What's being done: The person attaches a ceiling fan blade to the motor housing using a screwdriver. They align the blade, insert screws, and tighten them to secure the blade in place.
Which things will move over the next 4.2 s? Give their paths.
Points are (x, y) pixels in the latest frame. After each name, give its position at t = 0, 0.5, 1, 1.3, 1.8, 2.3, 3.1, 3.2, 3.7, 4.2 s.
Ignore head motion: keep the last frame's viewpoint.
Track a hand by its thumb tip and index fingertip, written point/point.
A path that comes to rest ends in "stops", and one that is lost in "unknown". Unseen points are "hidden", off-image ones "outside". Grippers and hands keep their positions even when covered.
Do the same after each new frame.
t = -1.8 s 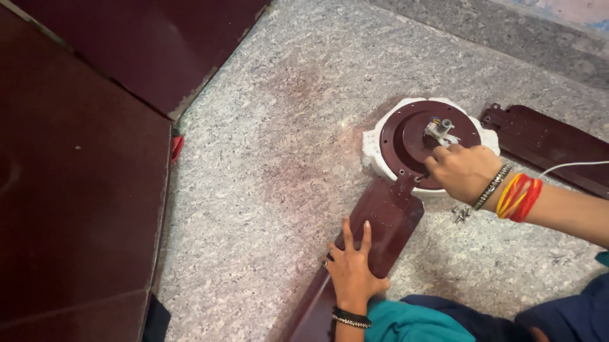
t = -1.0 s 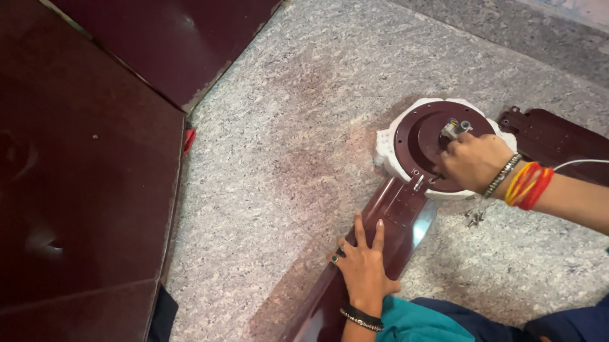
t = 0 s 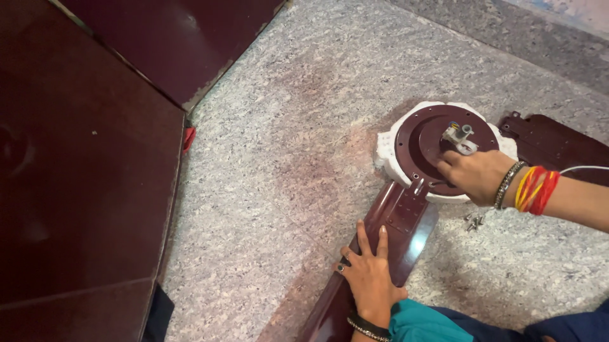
right hand: (468, 181)/(442, 162) (460, 174)/(454, 163) (457, 173)/(458, 168) (462, 197)/(445, 162) (463, 173)/(452, 163) (460, 182)/(448, 167) (461, 185)/(437, 166) (460, 184)/(443, 171) (465, 188)/(437, 167) (449, 184)/(438, 169)

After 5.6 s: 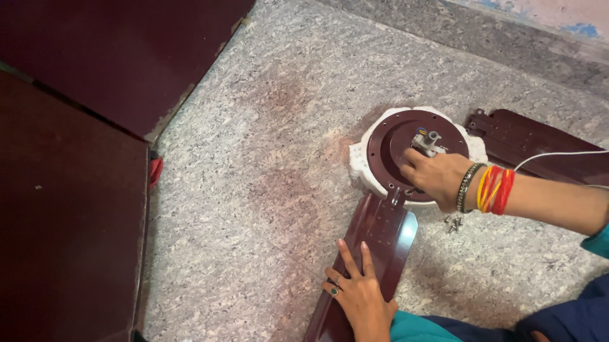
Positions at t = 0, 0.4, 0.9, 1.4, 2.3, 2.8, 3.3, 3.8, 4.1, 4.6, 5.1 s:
black-handled screwdriver: (414, 189) (414, 189) (414, 189) (413, 188) (461, 183) (452, 220) (452, 228) (485, 169) (439, 163) (397, 179) (396, 181)
small metal screw: hidden hidden hidden hidden hidden hidden hidden (457, 186) (420, 179) hidden hidden
right hand: (441, 190)/(409, 168) (411, 188)/(418, 174) (420, 178)/(421, 164) (435, 185)/(405, 163) (460, 198)/(456, 185) (462, 220)/(442, 209) (466, 220)/(445, 216) (464, 181)/(459, 178) (430, 179)/(425, 170) (403, 183)/(395, 173) (404, 182)/(396, 175)

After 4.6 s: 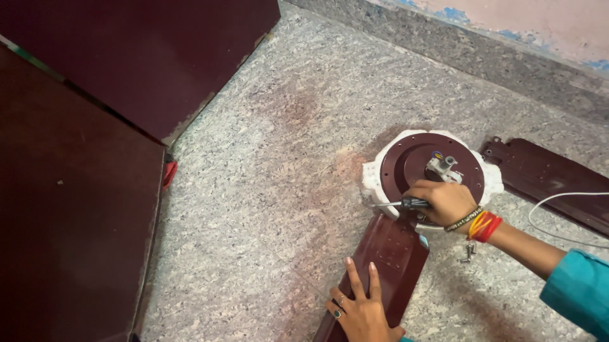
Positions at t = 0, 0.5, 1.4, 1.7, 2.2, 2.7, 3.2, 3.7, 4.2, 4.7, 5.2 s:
black-handled screwdriver: (406, 203) (405, 205) (430, 188) (466, 175) (414, 207) (414, 208) (418, 201) (419, 202) (416, 206) stops
right hand: (412, 208)/(405, 197) (413, 207)/(406, 199) (442, 201)/(431, 180) (463, 184)/(461, 166) (417, 214)/(401, 195) (418, 215)/(403, 198) (404, 212)/(400, 201) (405, 211)/(399, 202) (409, 215)/(398, 201) (414, 214)/(403, 198) (404, 212)/(407, 200)

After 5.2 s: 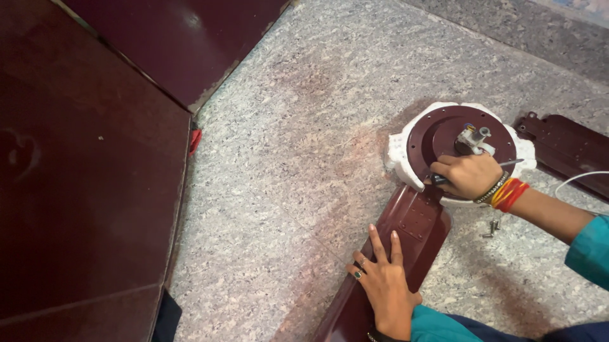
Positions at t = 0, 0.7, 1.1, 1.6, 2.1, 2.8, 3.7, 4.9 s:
black-handled screwdriver: (443, 179) (460, 146) (463, 156) (457, 162) (452, 162) (453, 163) (455, 163) hidden
right hand: (434, 183)/(437, 171) (451, 156)/(448, 146) (472, 161)/(463, 136) (470, 169)/(459, 145) (457, 172)/(455, 144) (452, 176)/(469, 152) (457, 175)/(466, 151) (434, 162)/(449, 155)

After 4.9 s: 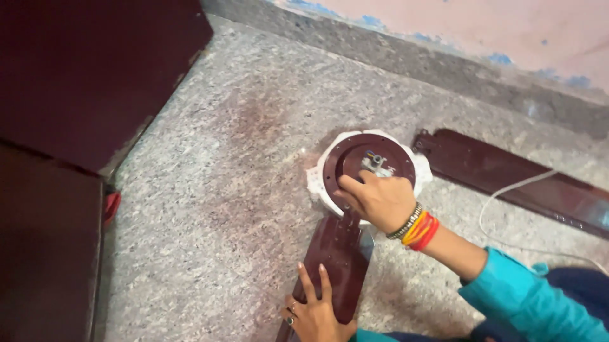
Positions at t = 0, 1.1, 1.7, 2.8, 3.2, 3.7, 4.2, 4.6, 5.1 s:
black-handled screwdriver: hidden (357, 196) (352, 200) (350, 198) (352, 202) (354, 201) (358, 198) (370, 196) (363, 199)
left hand: (352, 320)/(321, 262) (351, 327)/(321, 268) (352, 329)/(321, 270) (351, 323)/(323, 267) (353, 324)/(323, 267) (351, 326)/(323, 270) (356, 275)/(326, 249) (365, 193)/(352, 191) (351, 209)/(362, 183)
right hand: (336, 194)/(347, 186) (340, 194)/(360, 186) (347, 208)/(347, 196) (340, 191)/(347, 176) (354, 213)/(352, 187) (337, 202)/(360, 191) (357, 209)/(351, 187) (358, 201)/(353, 174) (356, 208)/(350, 187)

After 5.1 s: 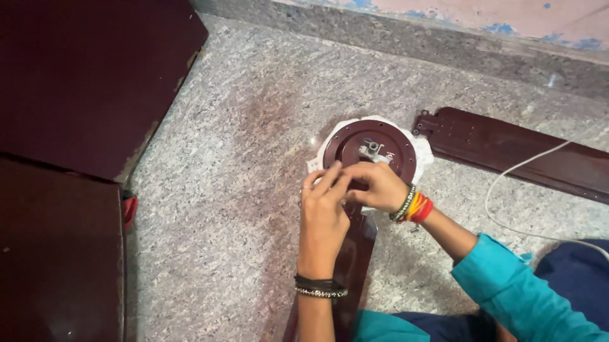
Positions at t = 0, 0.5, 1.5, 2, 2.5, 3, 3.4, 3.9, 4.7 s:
black-handled screwdriver: (352, 188) (349, 192) (351, 191) (352, 190) (344, 190) (336, 189) (343, 195) (337, 190) (348, 190)
left hand: (338, 201)/(347, 174) (339, 194)/(343, 178) (341, 198)/(350, 178) (348, 188)/(344, 184) (337, 200)/(347, 182) (342, 187)/(334, 181) (334, 201)/(342, 179) (346, 187)/(330, 187) (346, 188)/(338, 184)
right hand: (347, 197)/(340, 175) (346, 199)/(329, 174) (349, 198)/(329, 172) (339, 193)/(333, 160) (346, 196)/(331, 174) (339, 198)/(337, 180) (344, 202)/(325, 177) (340, 197)/(340, 182) (342, 198)/(345, 180)

